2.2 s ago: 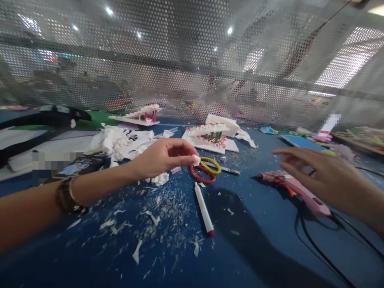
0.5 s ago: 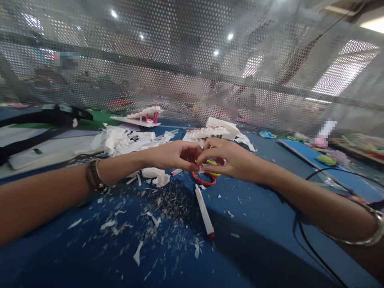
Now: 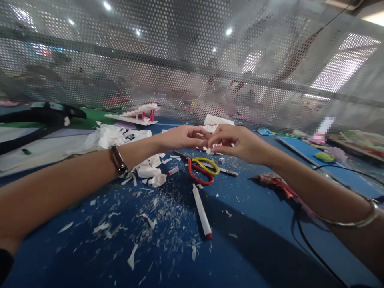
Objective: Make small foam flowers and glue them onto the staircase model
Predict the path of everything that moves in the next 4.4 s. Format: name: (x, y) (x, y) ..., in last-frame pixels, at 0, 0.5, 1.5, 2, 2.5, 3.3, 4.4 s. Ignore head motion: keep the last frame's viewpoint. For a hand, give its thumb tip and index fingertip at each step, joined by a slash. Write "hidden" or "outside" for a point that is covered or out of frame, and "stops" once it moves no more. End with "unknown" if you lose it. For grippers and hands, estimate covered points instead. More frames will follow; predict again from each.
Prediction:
small white foam flower: (209, 150) (220, 143) (216, 146) hidden hidden hidden hidden
left hand: (207, 146)/(212, 142) (187, 143)/(193, 139) (187, 150)/(199, 150) unknown
right hand: (211, 152)/(207, 151) (220, 144)/(219, 146) (216, 148)/(216, 149) (215, 151)/(213, 148) (214, 151)/(214, 149) (200, 164)/(206, 170) (201, 197)/(200, 202)

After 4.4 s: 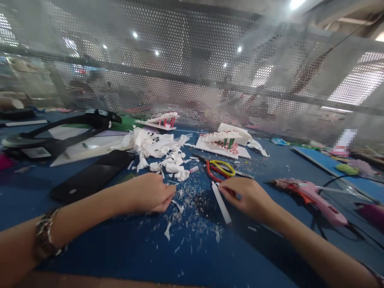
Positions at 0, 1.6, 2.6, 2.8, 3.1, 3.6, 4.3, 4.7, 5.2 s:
thin white foam sheet piece: (173, 168) (173, 168) (176, 159) (191, 155) (201, 159) (216, 155) (225, 141) (220, 142) (208, 129)
left hand: (165, 196)/(162, 200) (173, 191)/(171, 198) (163, 202)/(165, 206) (174, 191)/(170, 197) (188, 167)/(185, 173) (201, 145)/(195, 155) (213, 137)/(214, 148) (211, 140)/(212, 149) (199, 127)/(200, 137)
right hand: (222, 190)/(220, 196) (219, 216)/(225, 228) (181, 160)/(181, 160) (195, 156)/(199, 154) (203, 161)/(207, 155) (217, 156)/(215, 154) (216, 139)/(215, 142) (212, 143)/(211, 145) (201, 131)/(200, 133)

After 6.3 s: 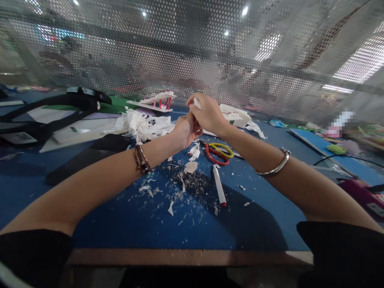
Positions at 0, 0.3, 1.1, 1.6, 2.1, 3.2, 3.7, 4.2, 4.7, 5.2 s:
thin white foam sheet piece: (197, 104) (196, 105) (197, 104) (197, 104) (196, 106) (197, 105) (198, 106) (203, 107) (215, 109) (216, 107)
left hand: (198, 112)/(196, 117) (198, 114)/(195, 117) (198, 112)/(195, 115) (199, 112)/(198, 113) (199, 116)/(197, 114) (198, 112)/(199, 113) (200, 113)/(199, 115) (205, 116)/(205, 117) (211, 118)/(212, 120) (210, 186)/(224, 197)
right hand: (195, 107)/(187, 108) (193, 109)/(186, 110) (194, 108)/(186, 109) (193, 107)/(184, 109) (194, 109)/(185, 111) (194, 107)/(184, 105) (195, 108)/(185, 108) (200, 110)/(189, 111) (211, 107)/(208, 101) (212, 108)/(210, 101)

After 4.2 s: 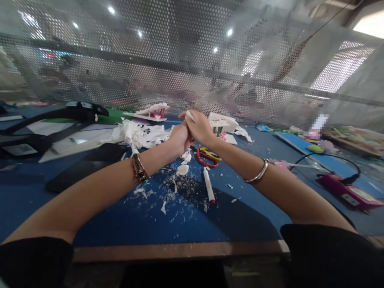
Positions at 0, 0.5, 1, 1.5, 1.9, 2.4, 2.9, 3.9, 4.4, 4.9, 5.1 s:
thin white foam sheet piece: (190, 116) (201, 117) (201, 115) (201, 122) (202, 134) (209, 141) (214, 151) (182, 135) (188, 167) (194, 176) (191, 178)
left hand: (192, 123)/(192, 124) (197, 124)/(199, 127) (198, 185)/(211, 194) (191, 121)/(199, 109) (192, 117)/(201, 118) (198, 136)/(197, 142) (190, 140)/(188, 144) (187, 139)/(185, 137) (185, 188)/(179, 189) (176, 208)/(176, 206) (177, 209)/(174, 210)
right hand: (188, 119)/(178, 120) (197, 115)/(194, 110) (198, 116)/(196, 111) (201, 126)/(202, 113) (206, 139)/(207, 122) (204, 140)/(206, 136) (224, 147)/(225, 141) (189, 147)/(186, 127) (195, 182)/(191, 185) (190, 205)/(188, 203) (190, 205)/(185, 205)

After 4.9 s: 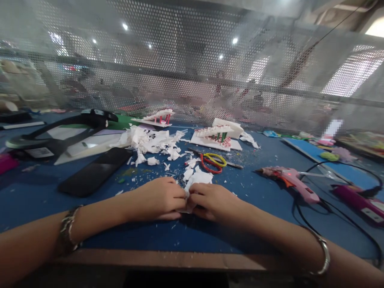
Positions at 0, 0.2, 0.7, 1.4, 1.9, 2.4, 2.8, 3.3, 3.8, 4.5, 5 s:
thin white foam sheet piece: (197, 182) (194, 184) (194, 183) (194, 183) (193, 183) (185, 181) stops
left hand: (178, 214)/(178, 213) (178, 215)/(176, 216) (180, 210)/(175, 215) (174, 211)/(178, 211) (176, 215)/(180, 207) (182, 211)/(180, 216) (182, 206)/(177, 208) (179, 203)/(176, 206) (182, 213)/(180, 208) (182, 204)/(178, 207) (174, 200)/(182, 208)
right hand: (192, 211)/(190, 210) (192, 212)/(188, 211) (187, 211)/(184, 213) (188, 210)/(188, 211) (187, 212)/(184, 211) (189, 220)/(189, 216) (189, 212)/(191, 216) (190, 207)/(190, 208) (190, 209)/(187, 213) (190, 203)/(189, 207) (191, 207)/(189, 211)

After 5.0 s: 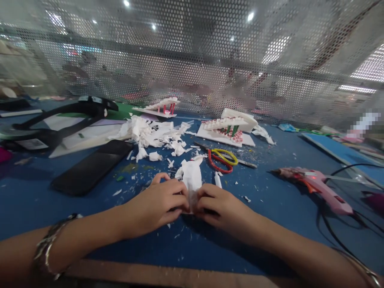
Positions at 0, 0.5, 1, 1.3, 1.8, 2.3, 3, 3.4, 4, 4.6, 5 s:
thin white foam sheet piece: (192, 181) (191, 183) (191, 176) (196, 173) (203, 194) (203, 197) (206, 196) (207, 195) (208, 205) stops
left hand: (178, 205)/(186, 216) (174, 197)/(187, 208) (193, 207)/(189, 207) (201, 195)/(196, 194) (207, 192)/(206, 192) (206, 193)/(204, 196) (207, 191)/(205, 196) (208, 197)/(205, 200) (207, 195)/(209, 198) (212, 197)/(210, 196) (210, 193)/(209, 198)
right hand: (198, 214)/(195, 219) (197, 213)/(195, 216) (199, 206)/(198, 209) (205, 192)/(204, 197) (211, 190)/(210, 188) (211, 195)/(209, 186) (211, 198)/(206, 197) (210, 195)/(213, 199) (215, 195)/(217, 197) (213, 198)/(214, 198) (214, 195)/(214, 196)

